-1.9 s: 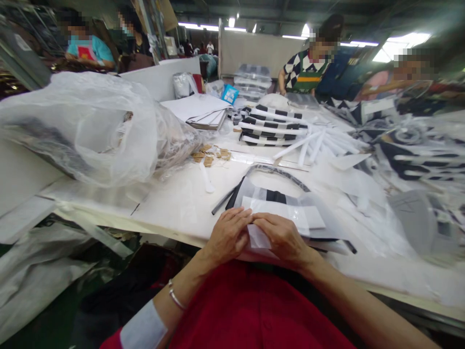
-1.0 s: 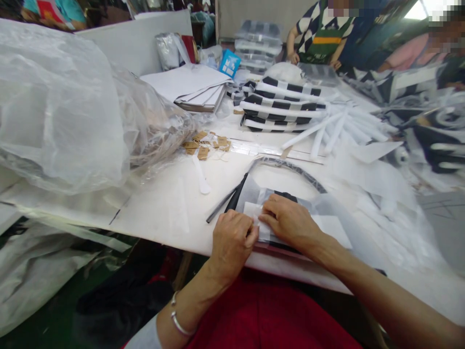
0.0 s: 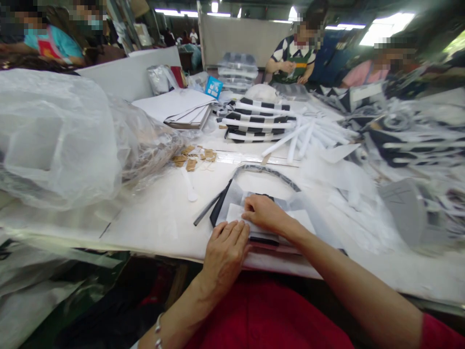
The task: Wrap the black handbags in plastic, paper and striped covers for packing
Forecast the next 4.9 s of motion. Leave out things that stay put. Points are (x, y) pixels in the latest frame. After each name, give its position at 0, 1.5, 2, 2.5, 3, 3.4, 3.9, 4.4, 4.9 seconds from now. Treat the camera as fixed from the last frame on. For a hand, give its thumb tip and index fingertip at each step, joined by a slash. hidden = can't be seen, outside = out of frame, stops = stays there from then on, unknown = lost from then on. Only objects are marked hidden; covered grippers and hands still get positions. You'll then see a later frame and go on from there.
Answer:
piece of clear tape: hidden hidden outside (331, 232) (224, 208) (225, 206) (226, 206) (243, 212) (243, 212)
left hand: (248, 241)/(250, 227) (250, 246)/(255, 235) (252, 244)/(258, 230) (248, 244)/(252, 229) (243, 241)/(249, 228) (241, 241)/(249, 228) (241, 241)/(248, 229) (253, 242)/(251, 231) (253, 250)/(252, 232)
right hand: (244, 215)/(248, 216) (456, 218)/(461, 224) (458, 240)/(451, 245) (319, 225)/(329, 235) (241, 221)/(247, 216) (239, 217)/(245, 204) (243, 205)/(235, 176) (281, 231)/(270, 207) (283, 227)/(275, 208)

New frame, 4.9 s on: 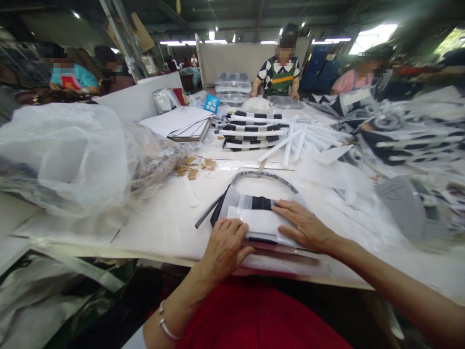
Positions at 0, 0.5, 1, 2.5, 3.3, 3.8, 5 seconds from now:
black handbag in white wrapping: (262, 219) (262, 219) (262, 219) (262, 219) (262, 219) (262, 219) (261, 231)
paper hang tag with string: hidden hidden hidden (199, 226) (210, 247) (219, 249) (238, 197)
left hand: (252, 250)/(250, 232) (252, 266)/(251, 250) (196, 178)/(195, 177) (201, 188)/(201, 195) (219, 240)/(222, 239) (230, 241)/(237, 242) (224, 198)/(226, 195)
right hand: (280, 227)/(272, 210) (244, 233)/(236, 213) (242, 239)/(234, 217) (205, 211)/(203, 216) (210, 210)/(214, 215) (218, 224)/(223, 234) (229, 200)/(231, 199)

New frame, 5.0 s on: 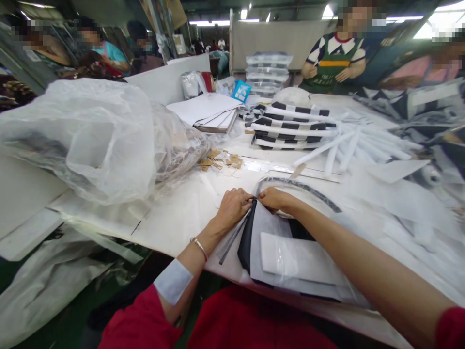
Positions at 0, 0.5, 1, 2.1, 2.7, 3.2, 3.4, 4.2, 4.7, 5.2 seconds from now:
paper hang tag with string: (270, 207) (287, 210) (271, 205) (250, 205) (246, 199) (242, 197) (241, 197) (232, 195) (233, 199) (241, 198)
left hand: (251, 204)/(254, 200) (248, 201)/(249, 204) (245, 197)/(244, 199) (247, 195)/(246, 198) (248, 198)/(244, 196) (242, 192)/(235, 198) (241, 192)/(235, 199) (227, 190)/(228, 192) (224, 194)/(227, 195) (226, 192)/(227, 183)
right hand: (257, 207)/(261, 207) (267, 208)/(263, 204) (254, 195)/(260, 197) (245, 198)/(249, 203) (246, 193)/(246, 192) (242, 196)/(244, 194) (241, 197)/(249, 196) (250, 201)/(248, 203) (252, 200)/(249, 203) (299, 184)/(297, 178)

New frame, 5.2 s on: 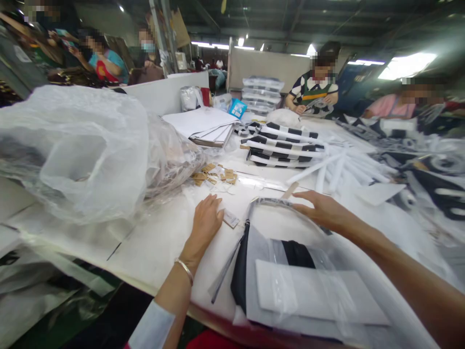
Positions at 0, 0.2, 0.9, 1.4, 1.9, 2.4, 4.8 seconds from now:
black handbag in white wrapping: (302, 283) (305, 282) (297, 281) (298, 274) (300, 273) (318, 292) (301, 284)
clear plastic strip: hidden hidden hidden hidden (165, 268) (242, 216) hidden
left hand: (221, 211)/(222, 201) (223, 212)/(224, 204) (234, 212)/(234, 202) (204, 172)/(215, 177) (160, 260)/(160, 245) (231, 230)/(230, 229) (267, 216)/(259, 216)
right hand: (296, 206)/(293, 199) (317, 225)/(311, 216) (336, 239)/(332, 226) (329, 240)/(328, 243) (328, 239)/(326, 237) (352, 238)/(339, 225) unknown

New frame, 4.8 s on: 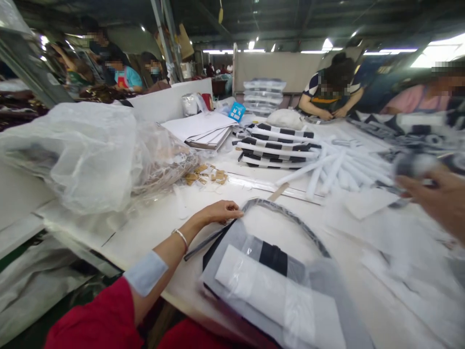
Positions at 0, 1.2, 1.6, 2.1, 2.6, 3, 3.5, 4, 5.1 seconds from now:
black handbag in white wrapping: (272, 283) (265, 286) (257, 283) (255, 287) (248, 280) (252, 276) stops
coiled strap in plastic: hidden (254, 226) (248, 219) (251, 221) (252, 218) (243, 218) (246, 218) (245, 216) (239, 218)
brown and white paper band: (278, 192) (278, 192) (278, 192) (278, 192) (278, 192) (278, 192) (276, 194) (276, 186) (244, 218)
left hand: (243, 215)/(239, 215) (242, 209)/(252, 206) (237, 208)/(246, 204) (230, 215)/(234, 212) (228, 219)/(221, 219) (242, 211)/(239, 207) (238, 209)/(239, 207) (239, 209)/(240, 207) (235, 192)/(232, 202)

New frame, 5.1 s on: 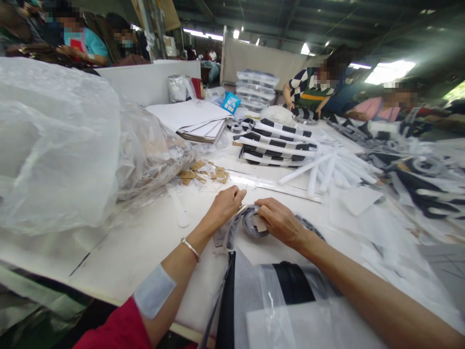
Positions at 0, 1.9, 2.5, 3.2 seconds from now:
brown and white paper band: (258, 222) (257, 213) (257, 211) (260, 214)
left hand: (247, 194)/(243, 205) (256, 216)/(253, 212) (256, 215)/(253, 206) (253, 217)/(255, 212)

